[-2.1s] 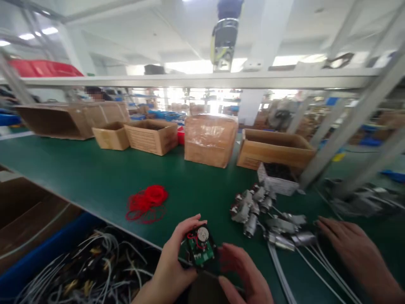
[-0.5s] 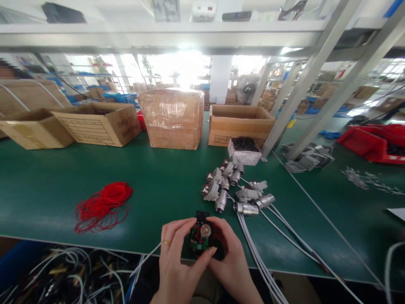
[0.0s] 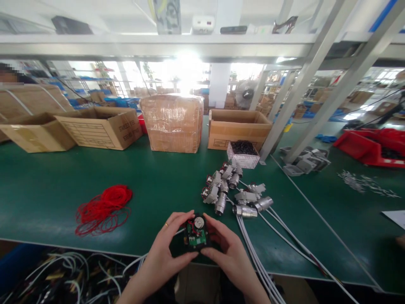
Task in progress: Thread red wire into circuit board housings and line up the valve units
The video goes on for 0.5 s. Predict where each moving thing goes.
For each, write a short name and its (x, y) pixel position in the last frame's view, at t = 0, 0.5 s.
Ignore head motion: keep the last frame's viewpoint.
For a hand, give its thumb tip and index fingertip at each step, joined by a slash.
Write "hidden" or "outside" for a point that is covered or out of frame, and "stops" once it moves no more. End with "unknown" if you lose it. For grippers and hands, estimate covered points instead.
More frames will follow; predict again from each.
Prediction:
black housing with green circuit board: (197, 232) (192, 225)
left hand: (194, 247)/(195, 215) (182, 235)/(180, 213)
right hand: (202, 249)/(202, 217) (195, 231)/(197, 211)

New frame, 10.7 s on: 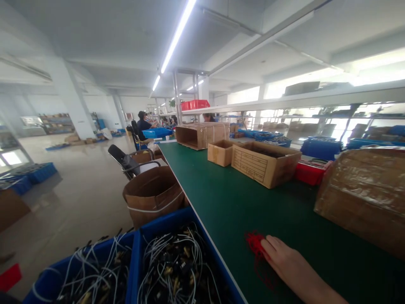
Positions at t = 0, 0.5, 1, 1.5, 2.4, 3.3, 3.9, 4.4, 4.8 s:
bundle of red wire loops: (258, 249) outside hidden hidden hidden hidden hidden hidden hidden
right hand: (273, 251)/(259, 250) outside unknown

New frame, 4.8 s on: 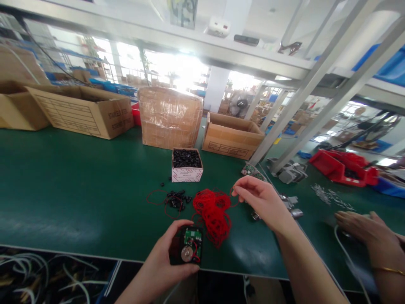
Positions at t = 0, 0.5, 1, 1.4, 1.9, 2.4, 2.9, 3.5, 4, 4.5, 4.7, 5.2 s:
black housing with green circuit board: (190, 245) (190, 246) (190, 247) (187, 253) stops
single red wire loop: (232, 203) (220, 252) (200, 278) (191, 259) (199, 239) (199, 251) (189, 264) (190, 278) (195, 253) (184, 274) (193, 254) (189, 233)
left hand: (193, 268)/(191, 226) (195, 271)/(192, 226) (197, 259)/(194, 232) (176, 233)/(190, 228) (178, 231)/(191, 227) (179, 232)/(192, 227) (178, 232)/(192, 226) (176, 232)/(191, 226) (178, 233)/(190, 226) (177, 232)/(191, 226) (178, 232)/(192, 226) (182, 231)/(194, 228)
right hand: (233, 188)/(233, 192) (218, 229)/(219, 235) (200, 259)/(203, 270) (189, 249)/(186, 257) (198, 228)/(192, 227) (204, 250)/(205, 255) (193, 276)/(192, 278) (201, 278)/(201, 291) (194, 233)/(190, 240) (194, 260)/(191, 271) (194, 242)/(192, 250) (195, 232)/(190, 238)

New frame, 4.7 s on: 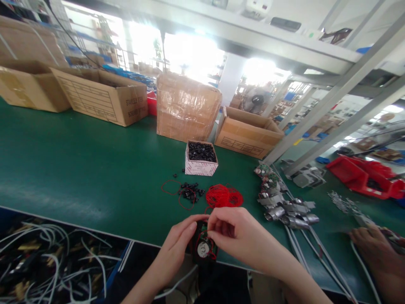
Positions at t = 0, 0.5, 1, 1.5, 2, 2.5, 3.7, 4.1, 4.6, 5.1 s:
single red wire loop: (211, 245) (206, 224) (203, 222) (204, 221) (204, 221) (209, 223) hidden hidden hidden hidden
small black rubber part: hidden hidden hidden hidden hidden hidden hidden hidden (203, 198) (223, 249)
left hand: (195, 222)/(207, 218) (200, 221)/(209, 220) (198, 221)/(205, 217) (200, 221)/(208, 220) (202, 222)/(209, 222) (201, 221)/(210, 224) (205, 263)/(206, 218) (202, 261)/(203, 220) (200, 259)/(201, 222) (208, 256)/(210, 224)
right hand: (213, 233)/(211, 241) (212, 224)/(207, 229) (207, 220)/(206, 226) (208, 222)/(207, 227) (208, 221)/(209, 226) (219, 232)/(217, 230) (210, 264)/(209, 230) (214, 205)/(208, 202) (204, 199)/(201, 199) (227, 250)/(221, 253)

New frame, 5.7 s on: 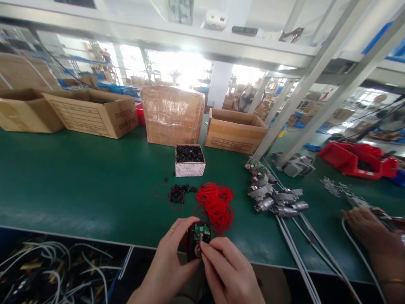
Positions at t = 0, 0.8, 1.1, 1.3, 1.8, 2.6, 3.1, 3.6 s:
black housing with green circuit board: (200, 240) (203, 239) (201, 237) (200, 237) (199, 238) (194, 230) (195, 225) (196, 229)
small black rubber part: (202, 241) (210, 237) (208, 236) (207, 235) (203, 238) (200, 230) stops
left hand: (196, 251)/(200, 222) (198, 246)/(204, 220) (197, 247)/(203, 219) (196, 247)/(202, 219) (195, 250)/(201, 221) (200, 243)/(192, 213) (201, 237)/(190, 209) (199, 248)/(194, 213)
right hand: (208, 257)/(193, 251) (217, 238)/(212, 242) (216, 236)/(208, 241) (213, 235)/(206, 240) (211, 238)/(206, 249) (234, 224)/(228, 227) (286, 247)/(278, 227) (284, 255)/(276, 243)

